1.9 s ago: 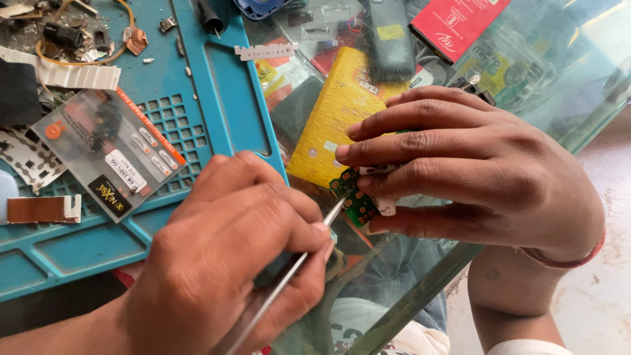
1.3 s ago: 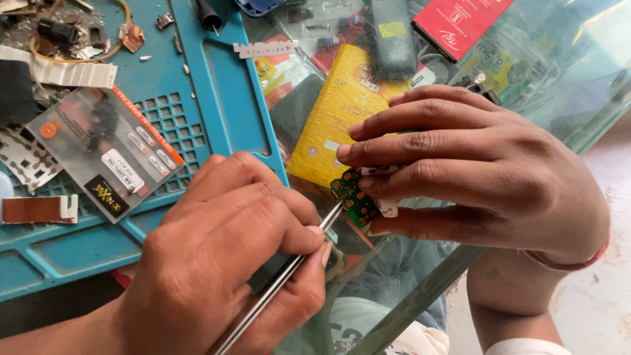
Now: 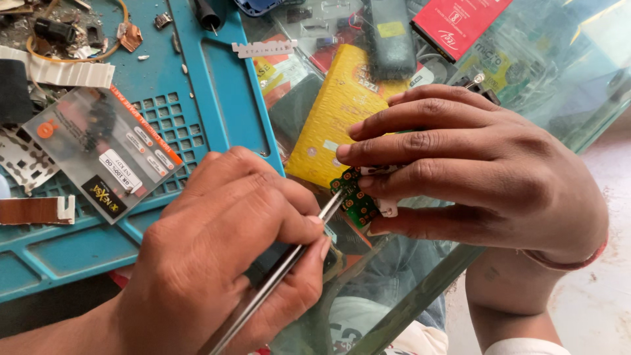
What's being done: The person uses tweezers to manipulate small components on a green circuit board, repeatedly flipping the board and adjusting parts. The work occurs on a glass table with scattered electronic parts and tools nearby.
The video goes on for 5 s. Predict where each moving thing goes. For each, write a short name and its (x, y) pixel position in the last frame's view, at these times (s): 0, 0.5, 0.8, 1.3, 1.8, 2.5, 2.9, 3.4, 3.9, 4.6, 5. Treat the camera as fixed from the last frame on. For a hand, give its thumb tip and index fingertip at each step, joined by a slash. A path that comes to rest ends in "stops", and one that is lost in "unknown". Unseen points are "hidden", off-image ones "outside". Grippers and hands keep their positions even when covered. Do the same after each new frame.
metal tweezers: (276, 275) (274, 272) (280, 274) (282, 277) (284, 279) (280, 278) (280, 280) (273, 283) (293, 288) (305, 312) (317, 322)
green circuit board with white keypad sheet: (394, 168) (394, 168) (394, 169) (395, 170) (394, 170) (393, 169) (394, 169) (394, 168) (418, 183) (404, 172) (415, 185)
left hand: (321, 244)/(300, 235) (319, 245)/(301, 235) (320, 245)/(301, 236) (319, 250)/(304, 240) (321, 251)/(309, 243) (319, 250)/(307, 238) (311, 247)/(301, 242) (307, 245)/(295, 237) (356, 282)/(349, 207) (352, 272)/(358, 222) (356, 289)/(358, 244)

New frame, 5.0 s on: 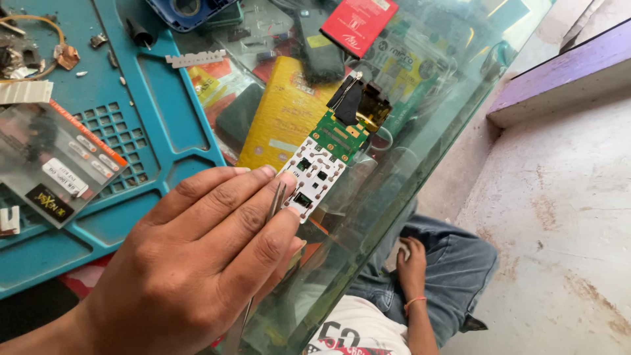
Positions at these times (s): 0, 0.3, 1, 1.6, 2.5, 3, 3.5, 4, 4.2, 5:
metal tweezers: (257, 276) (257, 267) (259, 268) (276, 214) (264, 205) (257, 211) (247, 208) (245, 210) (250, 211) (254, 216)
green circuit board with white keypad sheet: (327, 155) (322, 152) (326, 154) (327, 147) (316, 143) (311, 147) (302, 144) (313, 155) (315, 150) (301, 146)
left hand: (291, 248)/(286, 207) (293, 248)/(286, 209) (284, 246)/(286, 211) (276, 239)/(296, 192) (266, 222)/(268, 201) (261, 222)/(259, 202) (257, 211)/(255, 192) (257, 221)/(256, 202) (258, 218)/(254, 204) (264, 219)/(265, 204)
right hand: (402, 246)/(402, 235) (459, 227)/(464, 216) (399, 203)/(409, 185) (463, 206)/(478, 192) (334, 192)/(333, 170) (332, 227)/(336, 172) (331, 215)/(347, 164) (348, 192)/(315, 126) (353, 184)/(316, 118) (348, 165)/(308, 135)

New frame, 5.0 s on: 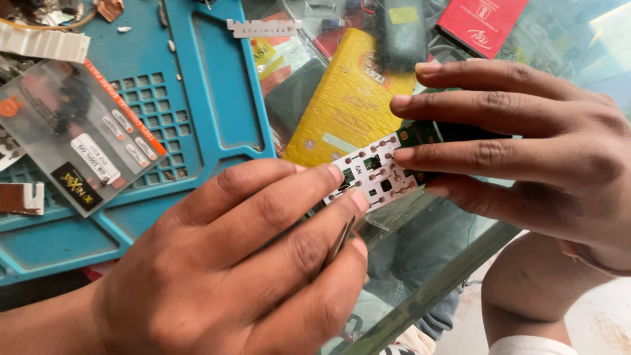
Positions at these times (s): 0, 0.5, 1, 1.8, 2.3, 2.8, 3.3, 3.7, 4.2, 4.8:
metal tweezers: (333, 252) (329, 245) (332, 247) (321, 237) (296, 281) (288, 284) (288, 287) (286, 281) (290, 286) (284, 281)
left hand: (345, 258)/(350, 239) (350, 250)/(338, 245) (351, 250)/(337, 249) (334, 275)/(352, 234) (320, 254)/(338, 235) (325, 246)/(325, 231) (323, 248)/(322, 239) (324, 247)/(326, 231) (320, 250)/(320, 244) (320, 245)/(321, 238)
right hand: (443, 188)/(404, 144) (443, 193)/(406, 146) (456, 194)/(404, 158) (462, 195)/(408, 166) (472, 210)/(395, 189) (473, 202)/(398, 190) (472, 201)/(397, 190) (466, 198)/(398, 189) (469, 204)/(399, 190) (469, 207)/(398, 190)

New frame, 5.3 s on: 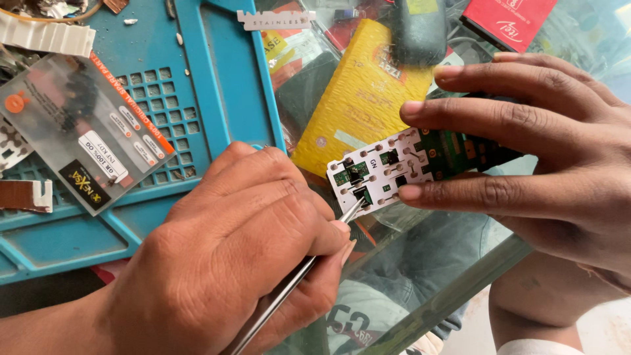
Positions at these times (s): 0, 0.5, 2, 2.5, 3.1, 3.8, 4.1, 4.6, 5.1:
metal tweezers: (295, 279) (294, 280) (286, 285) (285, 287) (289, 288) (279, 280) (268, 282) (278, 284) (293, 294)
left hand: (332, 240)/(332, 231) (336, 245)/(337, 234) (307, 242)/(315, 243) (302, 236)/(312, 244) (305, 246)/(314, 246) (316, 228)/(317, 216) (317, 228)/(314, 218) (304, 233)/(314, 234) (324, 247)/(329, 247)

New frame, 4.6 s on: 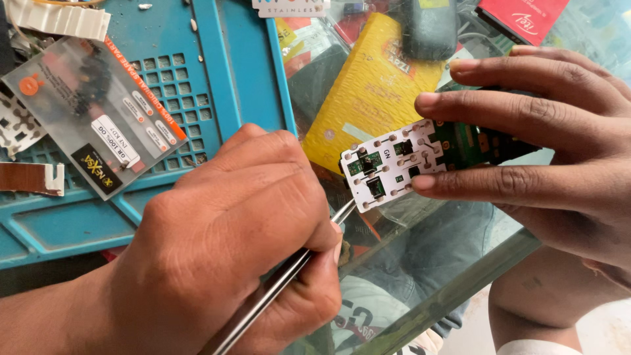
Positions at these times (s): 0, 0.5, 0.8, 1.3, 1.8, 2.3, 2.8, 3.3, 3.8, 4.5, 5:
metal tweezers: (282, 277) (297, 288) (293, 282) (307, 266) (313, 265) (301, 270) (299, 266) (312, 250) (272, 252) (285, 251) (287, 249)
green circuit board with white keypad sheet: (429, 150) (429, 150) (427, 150) (428, 151) (421, 156) (414, 155) (420, 155) (421, 160) (417, 160) stops
left hand: (308, 227)/(320, 227) (328, 241)/(335, 241) (351, 248)/(356, 223) (360, 242)/(366, 210) (368, 247)/(377, 205) (369, 249)/(381, 203) (361, 222)/(364, 193) (369, 233)/(385, 173) (342, 206)/(351, 172) (341, 205)/(337, 181) (342, 207)/(339, 183)
right hand: (479, 202)/(422, 178) (477, 201)/(422, 179) (481, 200)/(421, 179) (481, 199)/(422, 183) (462, 201)/(428, 180) (463, 213)/(397, 175) (455, 174)/(457, 99) (444, 207)/(435, 131) (436, 216)/(412, 150) (443, 219)/(413, 157) (442, 217)/(413, 160)

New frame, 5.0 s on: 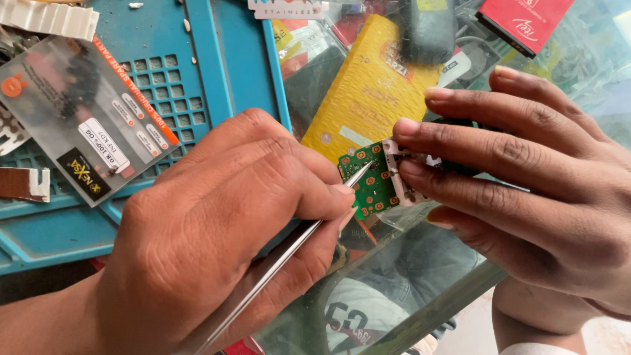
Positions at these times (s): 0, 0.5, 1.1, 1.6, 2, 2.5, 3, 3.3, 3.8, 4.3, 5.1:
metal tweezers: (284, 256) (282, 254) (290, 254) (293, 255) (290, 252) (289, 252) (286, 250) (287, 258) (281, 248) (295, 243) (368, 231)
left hand: (340, 213)/(337, 190) (338, 212)/(342, 186) (341, 215)/(337, 193) (344, 216)/(341, 194) (346, 217)/(342, 190) (348, 217)/(348, 190) (343, 216)/(344, 187) (337, 218)/(334, 197) (337, 206)/(343, 181) (358, 207)/(371, 160) (354, 255)/(365, 232)

